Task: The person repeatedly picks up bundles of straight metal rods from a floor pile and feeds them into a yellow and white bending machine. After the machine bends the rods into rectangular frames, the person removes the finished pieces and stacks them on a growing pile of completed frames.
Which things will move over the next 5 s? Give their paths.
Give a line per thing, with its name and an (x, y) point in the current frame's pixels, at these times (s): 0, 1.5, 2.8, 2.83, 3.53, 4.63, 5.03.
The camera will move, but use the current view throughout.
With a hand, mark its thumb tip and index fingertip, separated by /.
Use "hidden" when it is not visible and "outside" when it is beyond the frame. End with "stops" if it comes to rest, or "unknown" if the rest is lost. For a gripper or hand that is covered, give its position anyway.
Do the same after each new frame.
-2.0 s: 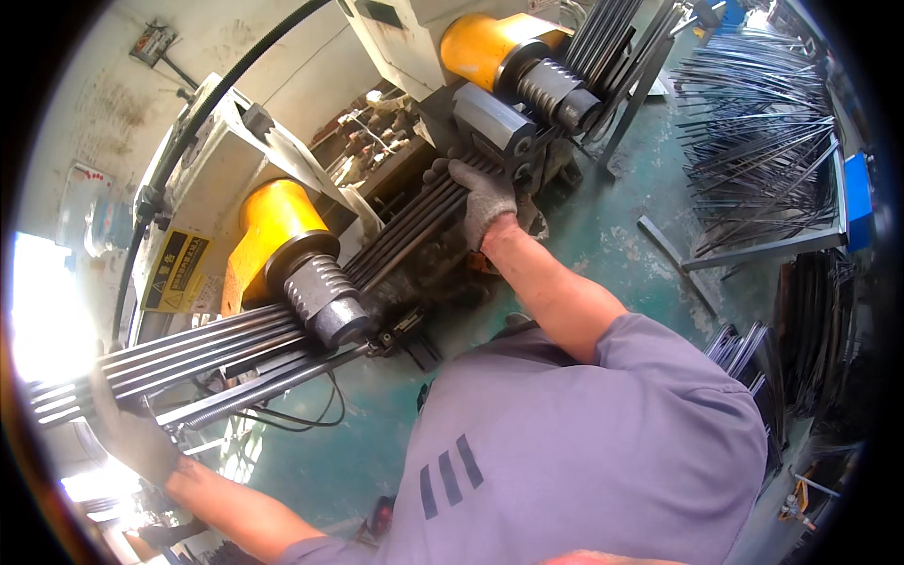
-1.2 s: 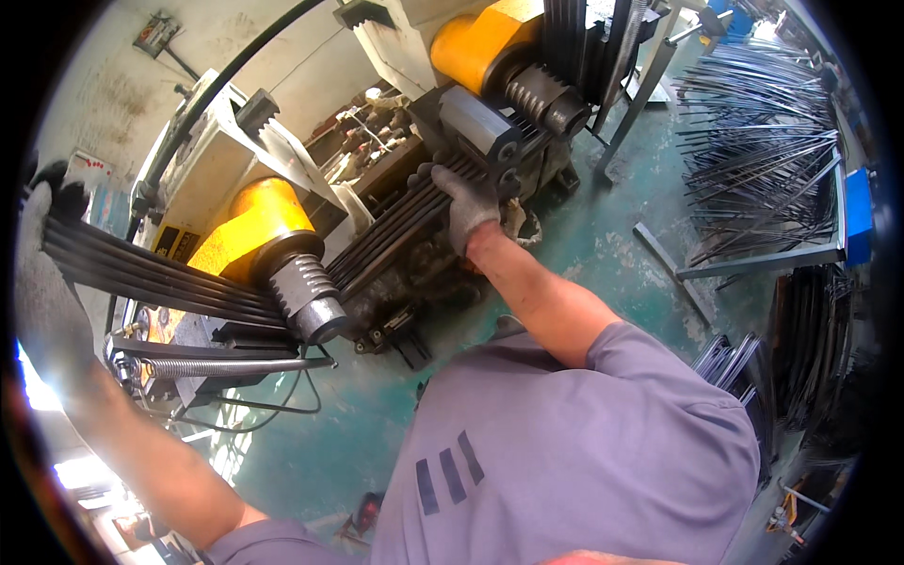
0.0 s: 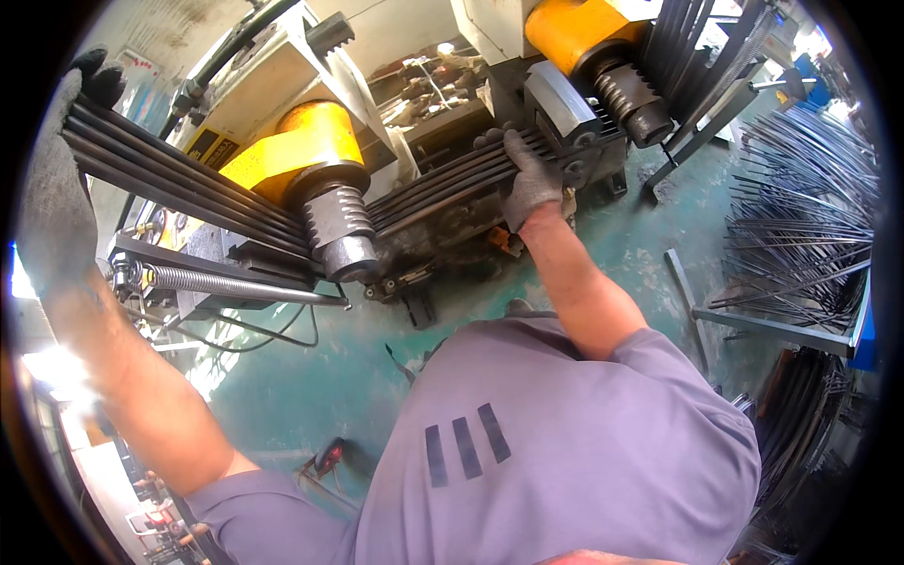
bundle of dark metal rods: (441, 191) (432, 202) (410, 532) (403, 537) (490, 551) hidden hidden
right hand: (507, 136)/(508, 131) (511, 149)/(506, 142) (356, 522)/(353, 514) (371, 537)/(364, 530) (496, 554)/(486, 549) (358, 537)/(350, 524) (360, 546)/(356, 528)

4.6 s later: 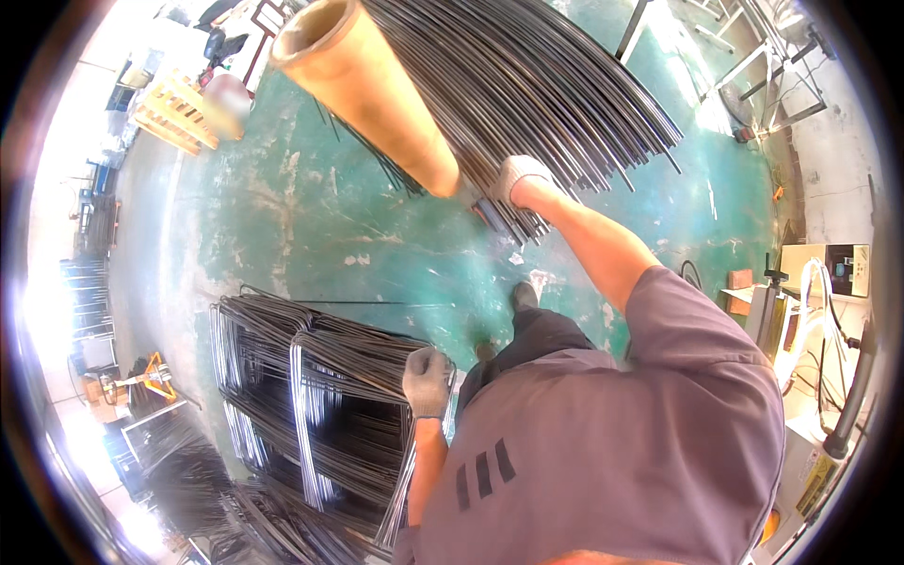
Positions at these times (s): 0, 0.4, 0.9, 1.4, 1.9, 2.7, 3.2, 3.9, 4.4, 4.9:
bundle of dark metal rods: hidden (435, 113) (449, 114) (501, 236) (556, 335) (703, 445) (723, 459) (724, 467) (728, 459) (710, 428)
left hand: (434, 356)/(435, 354) (464, 319)/(462, 316) (483, 254)/(484, 254) (478, 159)/(488, 166) (535, 159)/(542, 153) (812, 350)/(810, 352) (800, 305)/(797, 322) (793, 348)/(788, 359) (791, 342)/(788, 350) (790, 369)/(784, 378)
right hand: (487, 192)/(509, 183) (476, 193)/(499, 189) (488, 175)/(516, 194) (627, 477)/(638, 475) (613, 500)/(615, 499) (646, 559)/(650, 550) (679, 548)/(677, 539) (691, 543)/(690, 537) (700, 524)/(696, 516) (666, 555)/(666, 547)

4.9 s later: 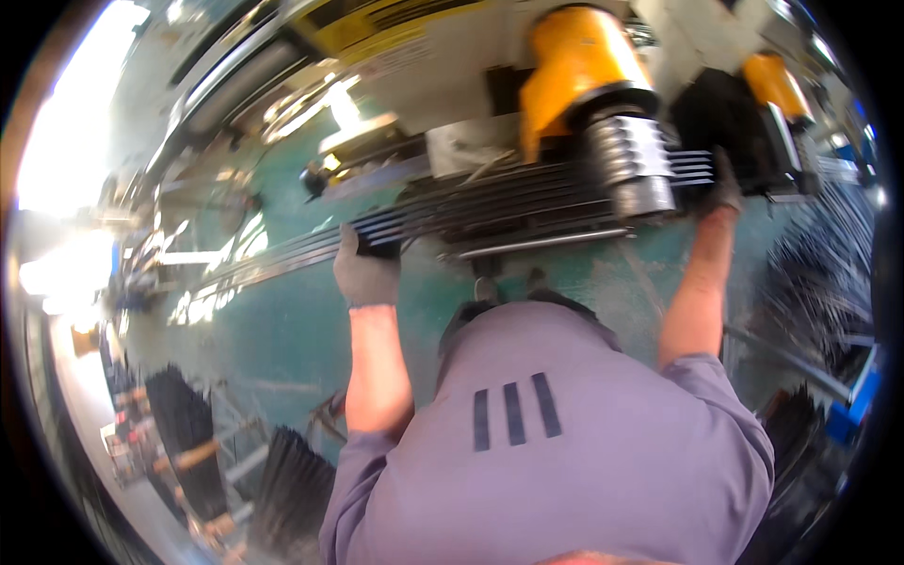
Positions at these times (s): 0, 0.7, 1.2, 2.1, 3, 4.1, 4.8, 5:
bundle of dark metal rods: (508, 201) (207, 289) (242, 267) (685, 165) (685, 165) (712, 168) (740, 184) (741, 187)
left hand: (341, 225)/(361, 209) (201, 297)/(206, 283) (222, 292)/(205, 283) (418, 285)/(425, 278) (437, 241)/(433, 234) (230, 118)/(253, 113) unknown
right hand: (719, 151)/(707, 150) (681, 275)/(673, 279) (656, 280)/(647, 289) (658, 250)/(651, 265) (701, 234)/(696, 226) (684, 119)/(682, 116) (681, 119)/(683, 115) (688, 124)/(689, 118)

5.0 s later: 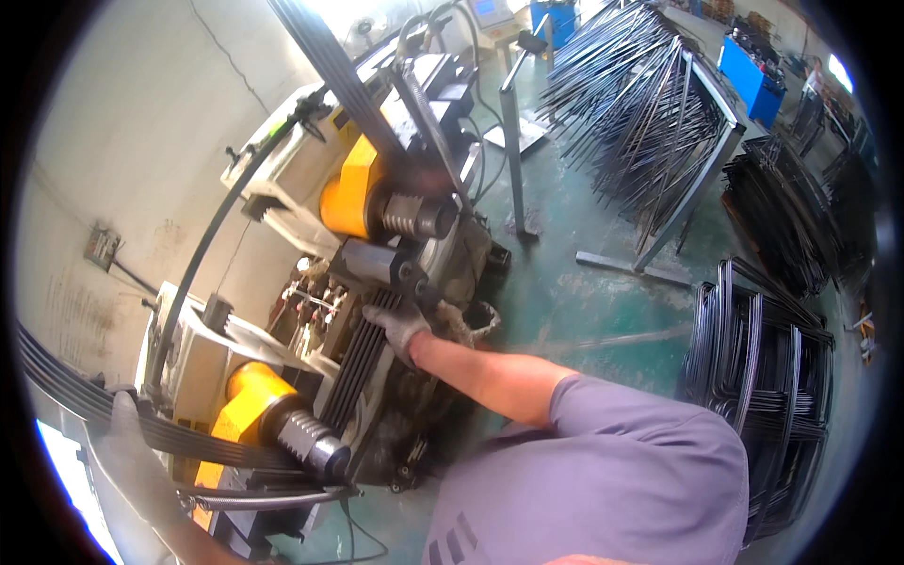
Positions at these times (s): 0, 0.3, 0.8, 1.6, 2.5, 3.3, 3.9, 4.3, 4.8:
bundle of dark metal rods: (359, 364) (355, 363) (343, 383) (339, 371) (334, 387) (388, 446) outside outside outside
left hand: (115, 393)/(103, 374) (115, 394)/(114, 384) (83, 381)/(80, 363) (101, 409)/(103, 402) (142, 443)/(143, 438) outside/(198, 549) outside (761, 500)/(762, 496) (749, 411)/(749, 414)
right hand: (368, 307)/(369, 298) (371, 305)/(371, 298) (376, 300)/(370, 299) (377, 305)/(374, 299) (386, 320)/(383, 309) (419, 304)/(415, 312) (380, 468)/(401, 469) outside outside

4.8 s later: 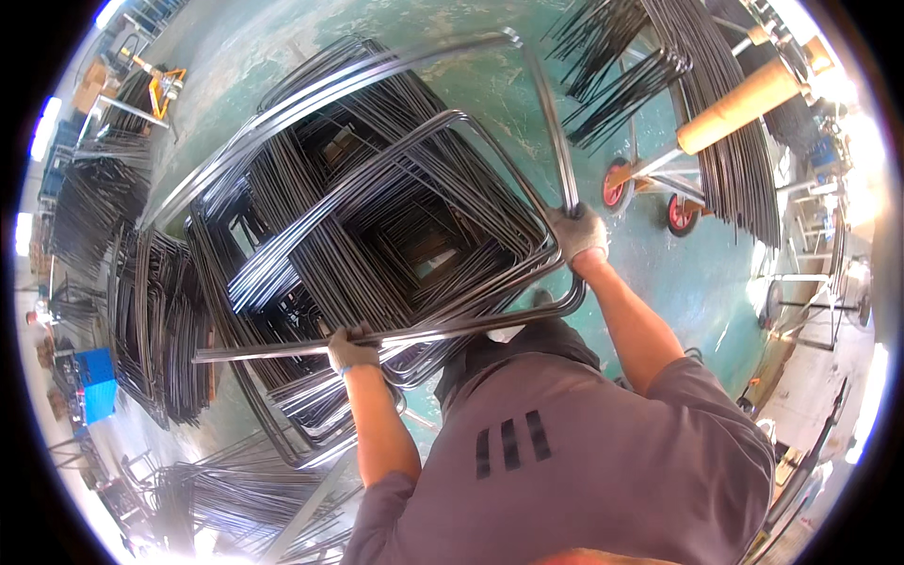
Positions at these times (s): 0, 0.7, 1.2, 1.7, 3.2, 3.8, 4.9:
bundle of dark metal rods: (568, 191) (482, 194) hidden hidden hidden hidden hidden
bundle of dark metal rods: hidden hidden hidden (696, 119) (718, 423) (694, 499) (666, 529)
left hand: (343, 328)/(347, 330) (383, 352)/(392, 366) (595, 213)/(588, 218) (655, 205)/(647, 209) (779, 374)/(779, 377) (763, 423)/(757, 431) (765, 429)/(757, 438)
right hand: (552, 212)/(564, 218) (564, 194)/(577, 193) (675, 180)/(680, 184) (693, 169)/(685, 181) (633, 499)/(633, 494) outside/(621, 560) outside

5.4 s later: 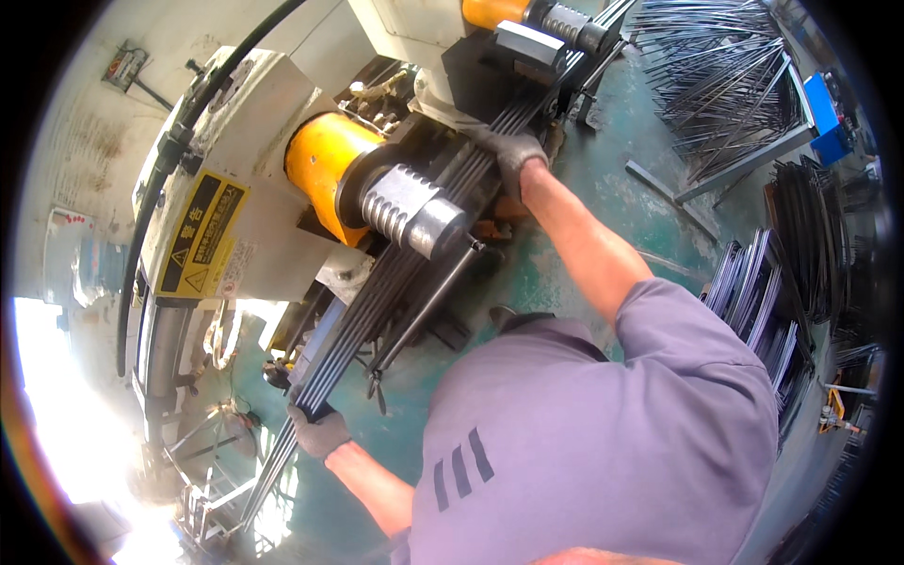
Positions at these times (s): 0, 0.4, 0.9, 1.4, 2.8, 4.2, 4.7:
bundle of dark metal rods: (445, 191) (451, 185) (452, 182) (462, 170) (277, 452) (475, 177) (475, 177)
left hand: (285, 408)/(289, 390) (278, 408)/(283, 393) (283, 403)/(291, 390) (282, 416)/(287, 402) (249, 507)/(249, 495) (413, 385)/(414, 383) (472, 365)/(470, 362)
right hand: (478, 129)/(481, 137) (465, 135)/(469, 148) (467, 133)/(472, 144) (507, 94)/(504, 110) (609, 302)/(610, 282) (576, 245)/(581, 255) (568, 217)/(578, 224)

